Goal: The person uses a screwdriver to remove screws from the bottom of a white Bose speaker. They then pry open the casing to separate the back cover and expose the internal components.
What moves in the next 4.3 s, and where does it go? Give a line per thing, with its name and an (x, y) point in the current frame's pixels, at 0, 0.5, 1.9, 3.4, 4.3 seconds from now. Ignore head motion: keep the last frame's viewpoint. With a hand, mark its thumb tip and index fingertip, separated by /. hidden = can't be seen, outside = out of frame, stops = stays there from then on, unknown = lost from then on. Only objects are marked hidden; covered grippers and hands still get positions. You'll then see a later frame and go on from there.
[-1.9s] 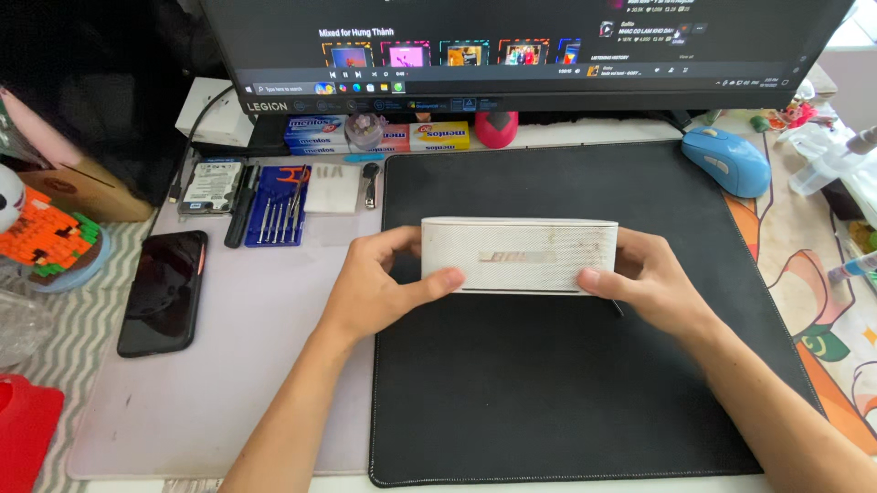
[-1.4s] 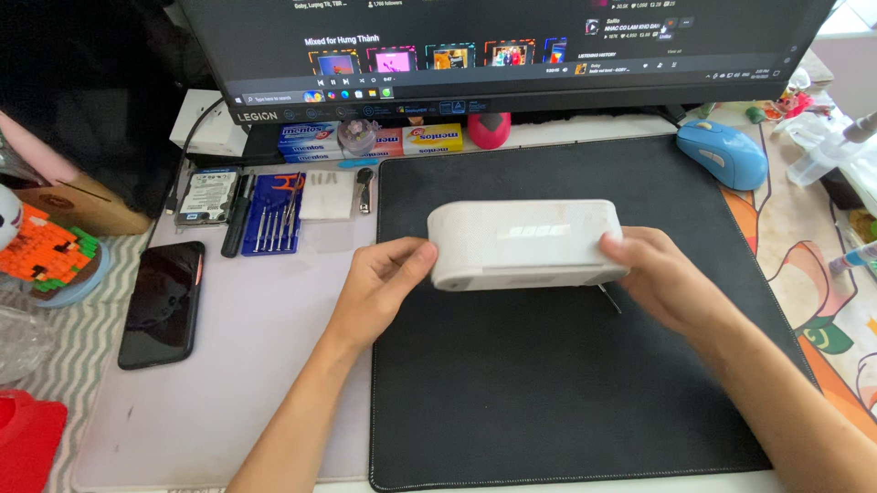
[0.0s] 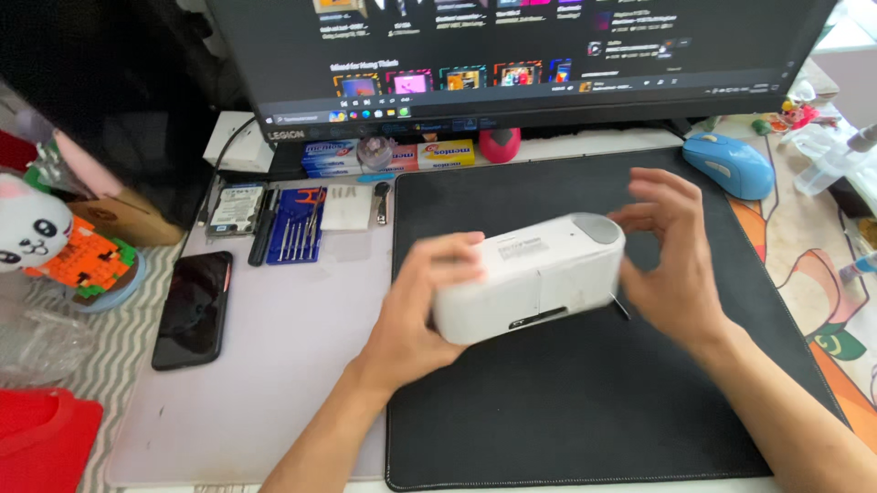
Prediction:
white Bose speaker: (528, 278) (507, 251) (530, 293) (522, 299) (522, 301)
small metal screwdriver: (621, 308) (621, 308) (596, 261) (594, 261) (583, 272)
gray rubber pad with yellow sticker: hidden hidden (457, 270) (450, 297) (450, 297)
plain gray rubber pad: (598, 229) hidden (608, 301) (593, 296) (593, 296)
left hand: (491, 323)/(471, 263) (469, 270)/(445, 220) (487, 261)/(476, 274) (495, 338)/(487, 277) (497, 340)/(489, 278)
right hand: (596, 246)/(626, 202) (627, 273)/(617, 200) (597, 272)/(602, 263) (596, 263)/(605, 228) (577, 267)/(595, 245)

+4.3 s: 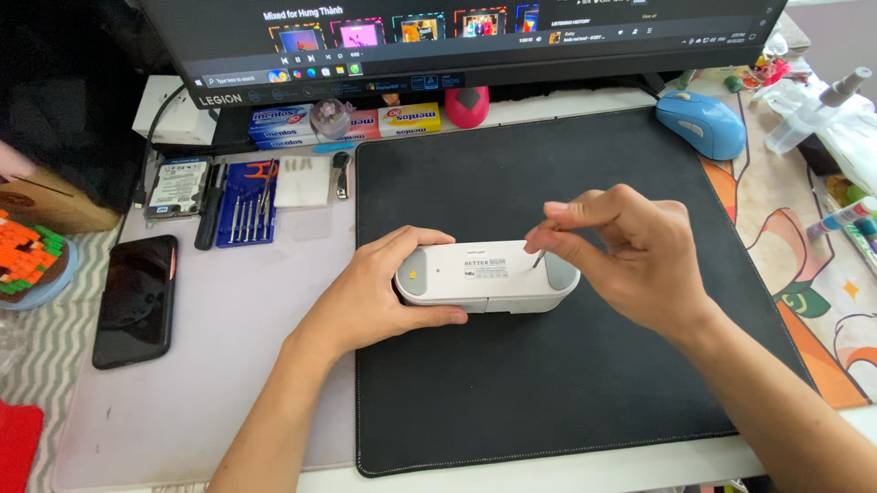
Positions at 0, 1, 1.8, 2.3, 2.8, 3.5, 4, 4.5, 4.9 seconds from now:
small metal screwdriver: (545, 245) (543, 242) (543, 242) (548, 235) (551, 237) (589, 217) (596, 205) (517, 231) (422, 263)
left hand: (462, 319)/(452, 253) (460, 322)/(446, 257) (460, 324)/(444, 256) (459, 323)/(443, 256) (460, 325)/(444, 256) (555, 284)/(548, 250) (350, 214)/(356, 205) (343, 230)/(354, 209) (456, 321)/(443, 254)
right hand: (542, 238)/(560, 214) (555, 235)/(543, 200) (535, 240)/(547, 205) (550, 227)/(550, 187) (557, 235)/(552, 193) (607, 210)/(613, 163) (614, 196)/(624, 155) (516, 227)/(528, 172) (431, 250)/(436, 217)

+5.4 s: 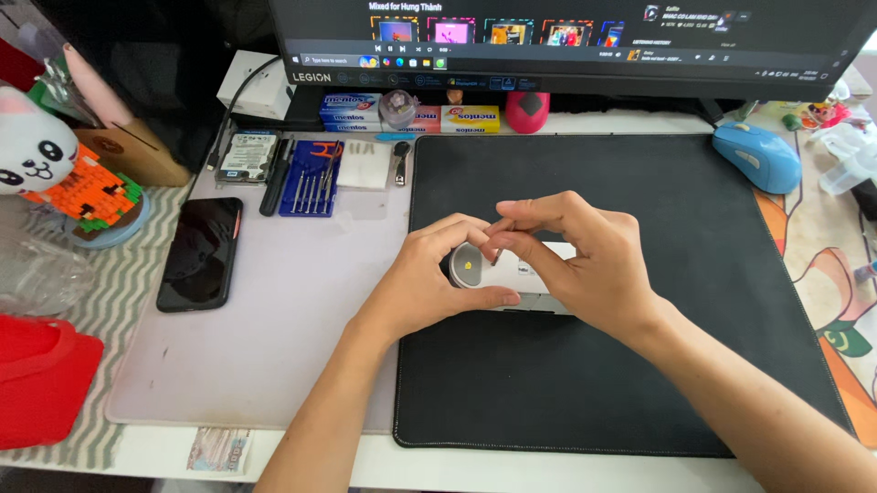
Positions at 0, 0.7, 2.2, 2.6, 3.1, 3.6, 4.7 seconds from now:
left hand: (515, 301)/(491, 266) (514, 300)/(490, 270) (518, 303)/(501, 234) (518, 302)/(501, 232) (516, 299)/(501, 232) (516, 301)/(501, 235) (515, 302)/(502, 240)
right hand: (499, 239)/(507, 212) (497, 231)/(509, 204) (482, 249)/(514, 217) (489, 236)/(510, 222) (507, 223)/(487, 202) (502, 223)/(498, 181) (506, 227)/(508, 216)

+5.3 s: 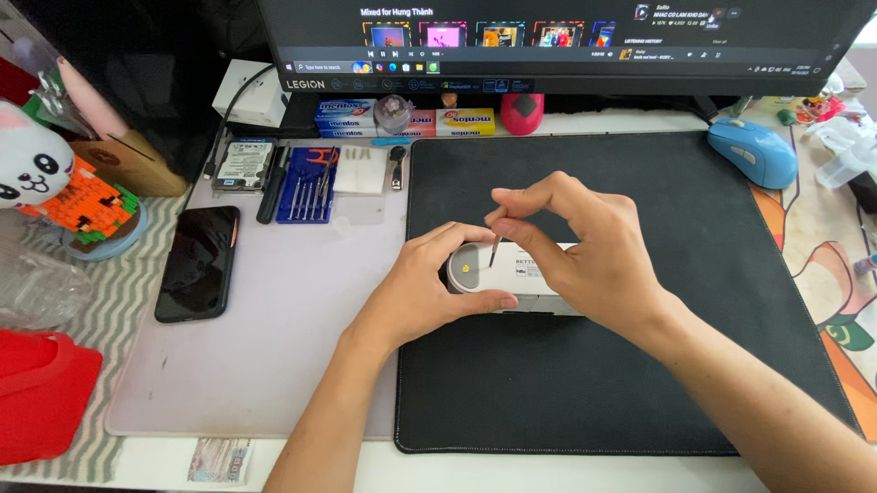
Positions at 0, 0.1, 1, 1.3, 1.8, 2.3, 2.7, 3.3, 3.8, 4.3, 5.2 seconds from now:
small metal screwdriver: (496, 241) (495, 241) (498, 239) (499, 238) (500, 237) (501, 237) (553, 195) (623, 145) (621, 159) (631, 155) (643, 153)
left hand: (512, 302)/(497, 243) (512, 302)/(497, 244) (512, 303)/(499, 244) (513, 303)/(500, 244) (511, 303)/(498, 245) (497, 272)/(495, 271) (491, 259)/(486, 264) (367, 196)/(381, 192) (489, 297)/(481, 246) (484, 310)/(475, 255) (484, 312)/(475, 258)
right hand: (499, 221)/(510, 213) (500, 223)/(502, 206) (489, 227)/(504, 212) (497, 220)/(507, 212) (501, 224)/(502, 206) (502, 218)/(493, 195) (552, 182)/(541, 161) (641, 113)/(654, 94) (619, 125)/(638, 88) (622, 125)/(643, 87) (634, 121)/(652, 85)

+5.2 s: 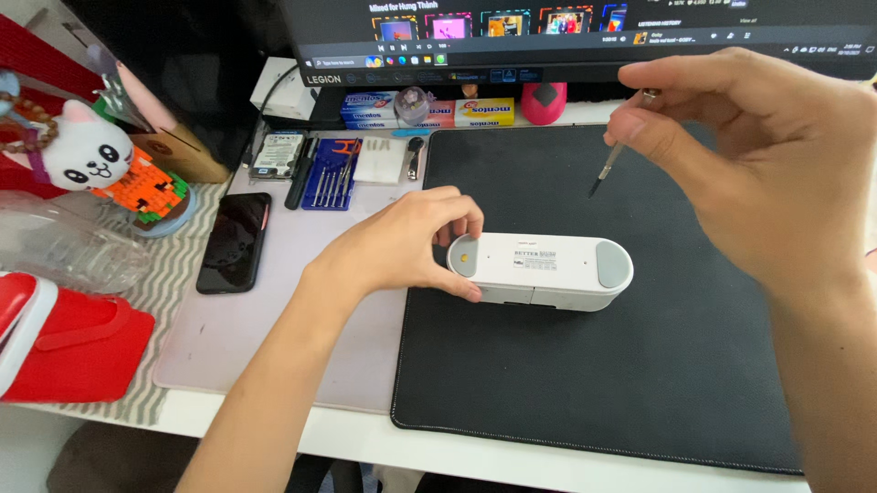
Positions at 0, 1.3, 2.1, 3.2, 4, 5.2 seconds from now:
small metal screwdriver: (622, 142) (636, 138) (655, 125) (646, 136) (652, 167) (760, 199)
gray rubber pad with yellow sticker: (463, 256) (461, 257) (457, 263) hidden (392, 152) (386, 162)
left hand: (477, 299)/(472, 247) (464, 261)/(467, 252) (442, 251)/(445, 258) (359, 156)/(368, 147) (398, 145)/(405, 141) (611, 306)/(605, 253)
right hand: (612, 109)/(630, 72) (630, 109)/(650, 66) (655, 95)/(670, 54) (640, 105)/(652, 64) (640, 129)/(638, 100) (749, 178)/(726, 175)

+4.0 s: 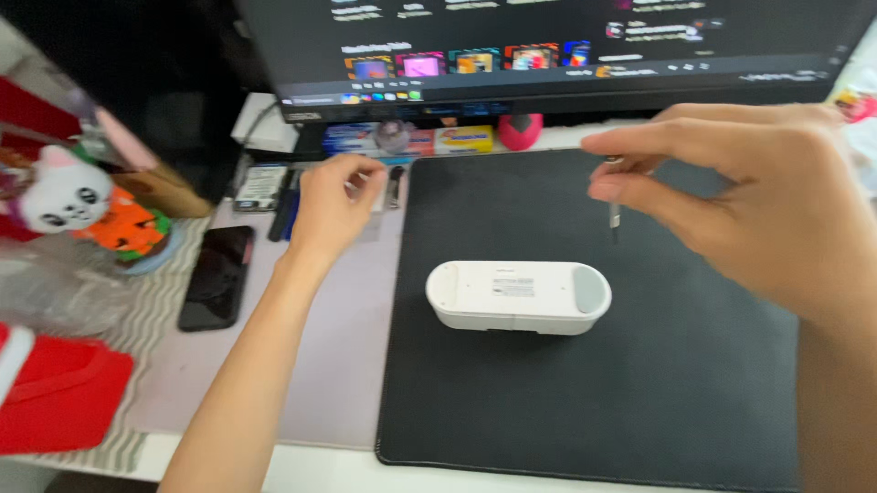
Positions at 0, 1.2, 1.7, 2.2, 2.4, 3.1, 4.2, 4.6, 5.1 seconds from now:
small metal screwdriver: (614, 200) (721, 226) (780, 222) (749, 223) (732, 222) (701, 226) (696, 229) stops
plain gray rubber pad: (589, 289) (595, 294) (628, 335) (475, 261) (436, 243) (350, 201) (364, 203) stops
left hand: (378, 176)/(385, 172) (594, 329)/(585, 276) (613, 332)/(606, 326) (348, 191)/(343, 179) (361, 193)/(357, 183) (357, 202)/(351, 187) (356, 192)/(355, 174) stops
right hand: (600, 164)/(595, 137) (709, 207)/(688, 204) (762, 195)/(751, 184) (724, 198)/(708, 189) (710, 204)/(692, 189) (683, 208)/(662, 195) (680, 212)/(659, 199) stops

